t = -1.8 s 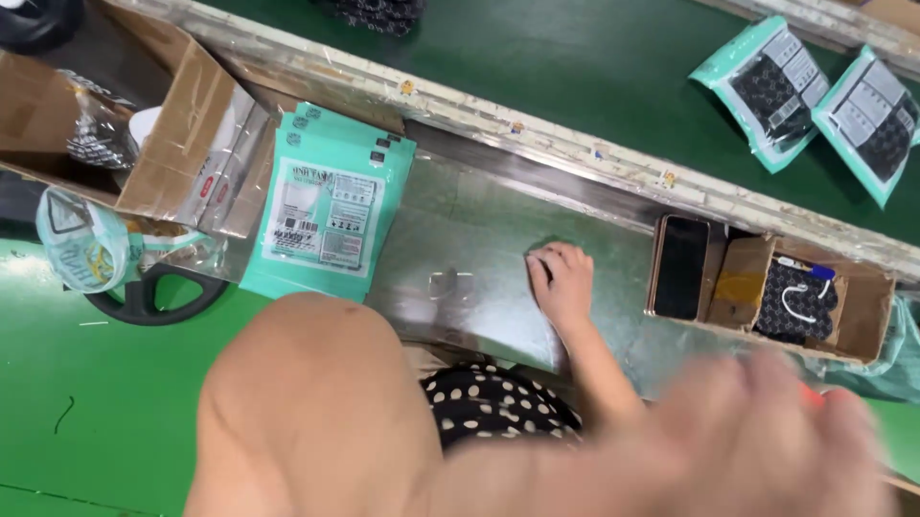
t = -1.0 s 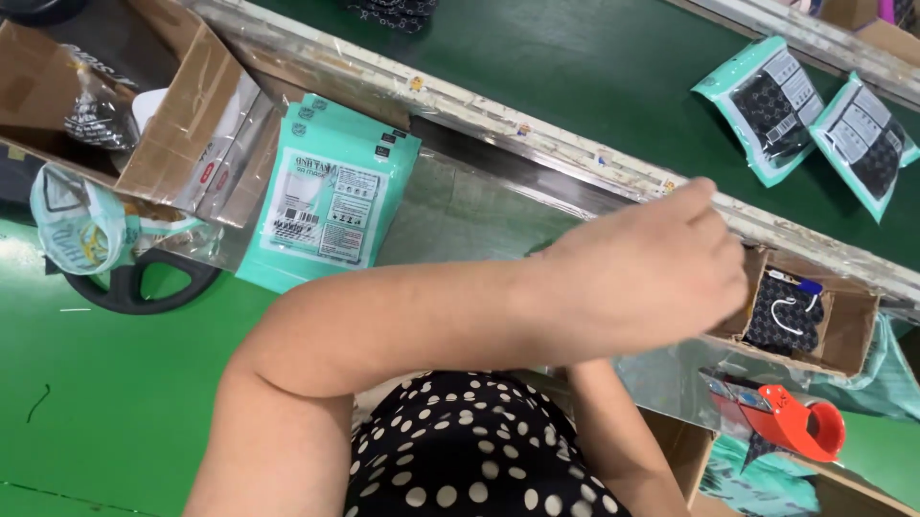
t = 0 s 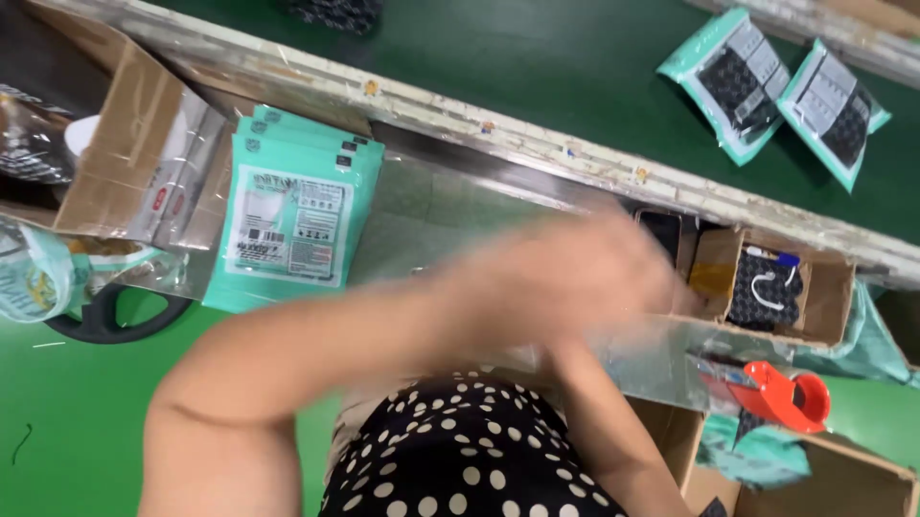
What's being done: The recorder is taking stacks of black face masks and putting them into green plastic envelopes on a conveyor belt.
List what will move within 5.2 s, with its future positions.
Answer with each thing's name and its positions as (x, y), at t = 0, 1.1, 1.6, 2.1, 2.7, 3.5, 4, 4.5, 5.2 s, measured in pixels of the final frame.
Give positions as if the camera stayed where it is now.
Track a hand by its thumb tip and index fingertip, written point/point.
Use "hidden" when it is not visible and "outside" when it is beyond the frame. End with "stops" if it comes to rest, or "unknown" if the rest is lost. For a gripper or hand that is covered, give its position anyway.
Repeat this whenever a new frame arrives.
stack of black face masks: (335, 13) (512, 283) (463, 304) (492, 280) (522, 257) (443, 317) (444, 329) (436, 302) (435, 304)
green plastic envelope: (293, 215) (293, 215) (293, 215) (265, 247) (398, 254) (434, 309) (449, 322) (445, 304) (445, 299)
left hand: (589, 279)/(637, 266) (462, 295)/(477, 256) (447, 289)/(450, 238) (329, 187)/(312, 173) (439, 302)/(452, 289) (464, 255)/(458, 255) (465, 287)/(462, 277) (448, 265)/(443, 258) (449, 263)/(443, 256)
right hand: (511, 263)/(514, 258) (502, 276)/(507, 240) (466, 307)/(469, 263) (489, 297)/(488, 273) (495, 272)/(497, 268) (458, 320)/(459, 307) (472, 290)/(471, 282) (477, 298)/(479, 279) (478, 293)/(485, 289)

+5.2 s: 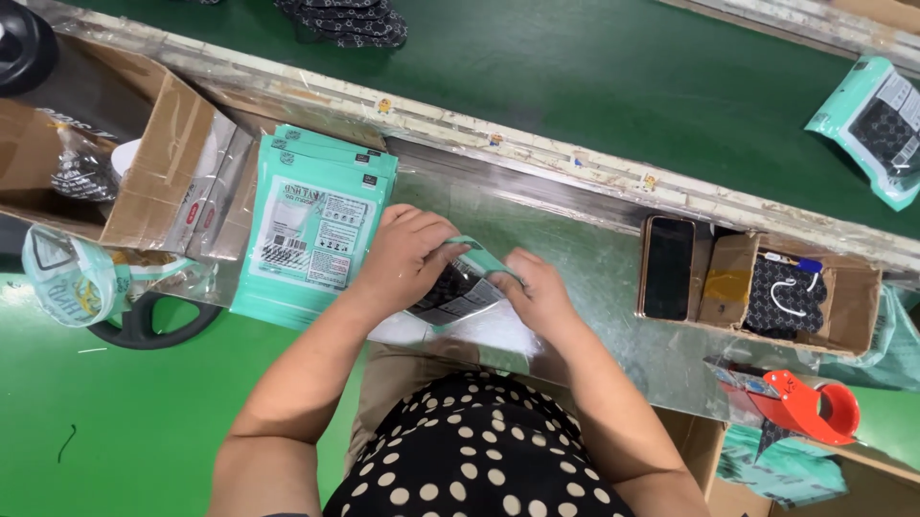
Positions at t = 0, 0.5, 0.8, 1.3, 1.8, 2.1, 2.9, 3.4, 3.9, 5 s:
stack of black face masks: (448, 290) (879, 162) stops
green plastic envelope: (457, 284) (865, 147) stops
stack of black face masks: (342, 20) (342, 20) outside (519, 249) (470, 268) (514, 252) (533, 239) (489, 266) (450, 271) (450, 276)
green plastic envelope: (313, 228) (313, 228) (313, 228) (313, 228) (313, 228) (297, 228) (406, 226) (422, 273) (448, 267) (460, 276)
left hand: (461, 249)/(455, 242) (385, 35)/outside (357, 7)/outside (474, 256)/(472, 206) (461, 263)/(465, 212) (376, 204)/(380, 184) (440, 269)/(457, 257) (461, 240)/(462, 238) (456, 221)/(451, 225) (459, 242)/(455, 233)
right hand: (492, 281)/(499, 276) (541, 242)/(543, 240) (521, 247)/(526, 242) (511, 254)/(522, 220) (474, 289)/(483, 237) (506, 283)/(499, 257) (506, 260)/(509, 248) (478, 301)/(477, 278) (482, 302)/(475, 279) (502, 275)/(509, 272)

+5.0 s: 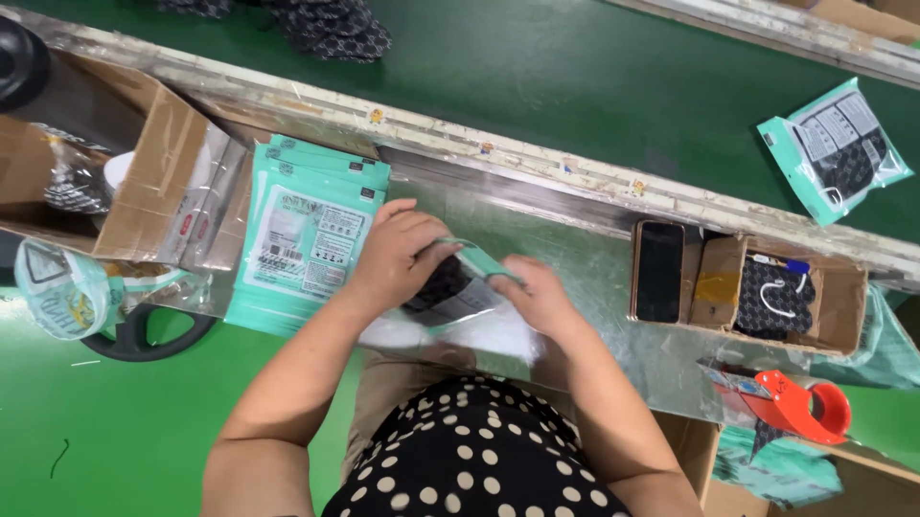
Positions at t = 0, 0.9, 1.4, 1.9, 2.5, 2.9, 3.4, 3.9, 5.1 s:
stack of black face masks: (443, 284) (735, 105) stops
green plastic envelope: (453, 284) (740, 90) stops
stack of black face masks: (331, 27) (373, 36) (472, 210) (506, 293) (490, 277) (487, 285) (483, 300) (522, 268) (538, 243)
green plastic envelope: (306, 237) (306, 237) (306, 237) (306, 237) (306, 237) (306, 237) (306, 237) (307, 238) (419, 231)
left hand: (451, 250)/(447, 241) (337, 53)/(349, 21) (418, 223)/(433, 222) unknown
right hand: (494, 283)/(501, 280) (513, 286)/(519, 278) (488, 294)/(509, 253) (504, 316)/(504, 255) (482, 321)/(520, 251) (478, 320)/(522, 256) (485, 322)/(485, 286) (512, 287)/(509, 268) (496, 276)/(491, 264)

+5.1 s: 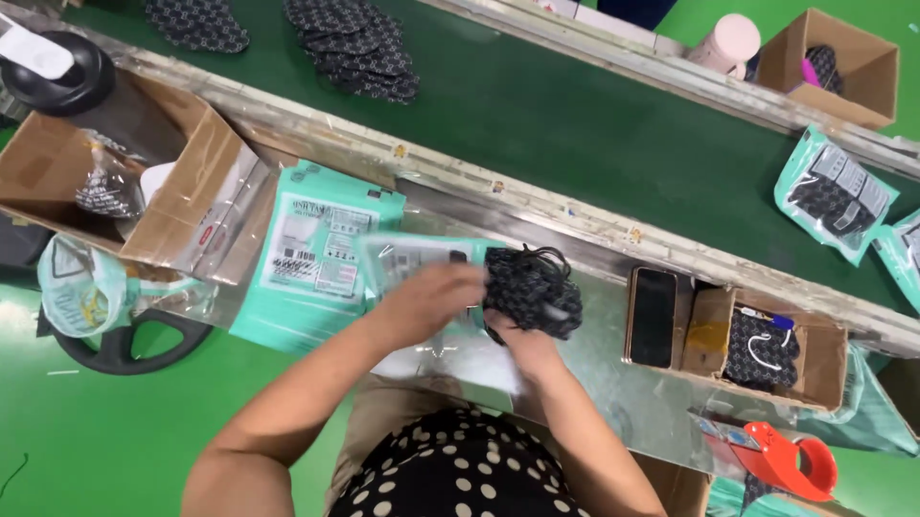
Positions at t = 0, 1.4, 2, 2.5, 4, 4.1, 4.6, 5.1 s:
stack of black face masks: (532, 292) (457, 353) (451, 342) (772, 175) stops
green plastic envelope: (424, 273) (464, 349) (462, 334) (773, 161) stops
stack of black face masks: (352, 46) (352, 46) (352, 46) (352, 46) (507, 330) (501, 337) (503, 315) (489, 331)
left hand: (456, 309)/(479, 292) (482, 328)/(473, 322) (465, 294)/(456, 293) (404, 97)/(358, 22) (475, 329)/(483, 282) (472, 341)/(476, 272) (461, 294)/(476, 258) (430, 297)/(442, 270)
right hand: (491, 321)/(487, 309) (491, 323)/(490, 313) (501, 325)/(509, 322) (528, 301)/(537, 287) (494, 341)/(518, 294) (485, 349)/(516, 299) (489, 328)/(509, 291) (519, 309)/(497, 295)

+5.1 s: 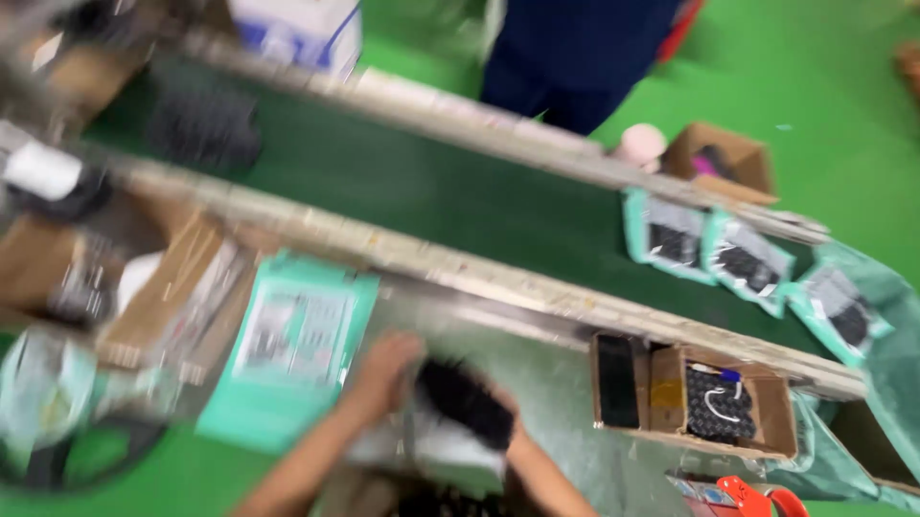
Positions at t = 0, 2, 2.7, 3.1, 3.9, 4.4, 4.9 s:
stack of black face masks: (466, 402) (476, 400) (436, 432) (438, 440) (440, 439) (423, 416) (819, 308)
green plastic envelope: (290, 349) (417, 409) (456, 413) (459, 429) (451, 427) (441, 413) (812, 296)
left hand: (402, 378)/(414, 349) (440, 380)/(443, 379) (423, 355)/(419, 361) (449, 400)/(438, 391) (444, 416)/(437, 401) (427, 385)/(415, 367) (421, 342)/(409, 295)
right hand: (490, 385)/(467, 373) (442, 452)/(442, 420) (466, 437)/(445, 399) (458, 434)/(454, 424) (455, 422)/(470, 418) (479, 416)/(487, 412) (558, 359)/(551, 354)

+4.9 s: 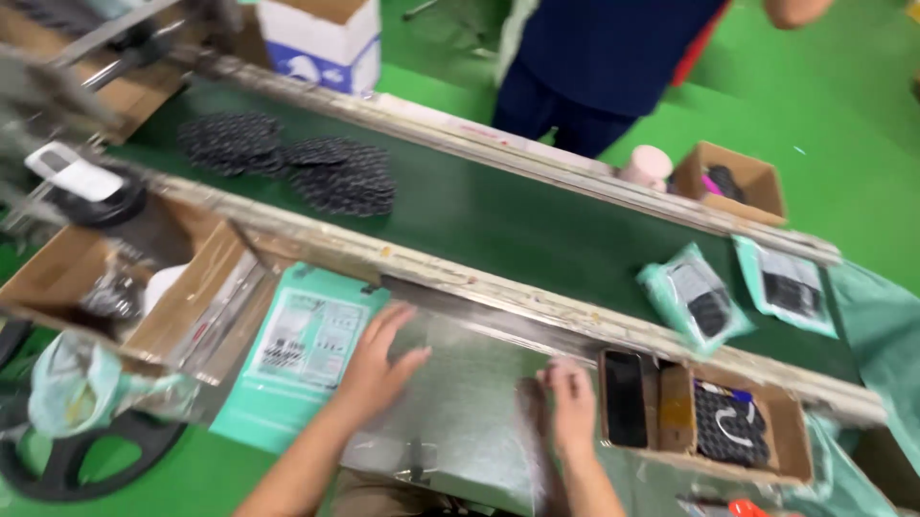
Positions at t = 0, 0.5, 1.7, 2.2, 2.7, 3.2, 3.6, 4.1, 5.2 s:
stack of black face masks: (342, 177) (344, 172) (482, 399) (470, 399) (463, 423) (470, 404) (486, 396) (502, 381) (440, 460)
green plastic envelope: (299, 353) (299, 353) (299, 353) (299, 353) (299, 353) (308, 365) (322, 362) (431, 350) (424, 431)
left hand: (423, 354)/(410, 309) (349, 210)/(358, 153) (444, 429)/(452, 342) (438, 419)/(447, 354) (412, 394)/(433, 372) (339, 307)/(331, 295) (338, 306)/(331, 287) (419, 399)/(436, 380) (457, 392)/(461, 389)
right hand: (558, 371)/(551, 367) (486, 397)/(488, 387) (479, 431)/(508, 370) (464, 436)/(462, 400) (470, 408)/(465, 385) (468, 411)/(461, 377) (484, 403)/(480, 376) (470, 417)/(471, 402) (450, 429)/(444, 426)

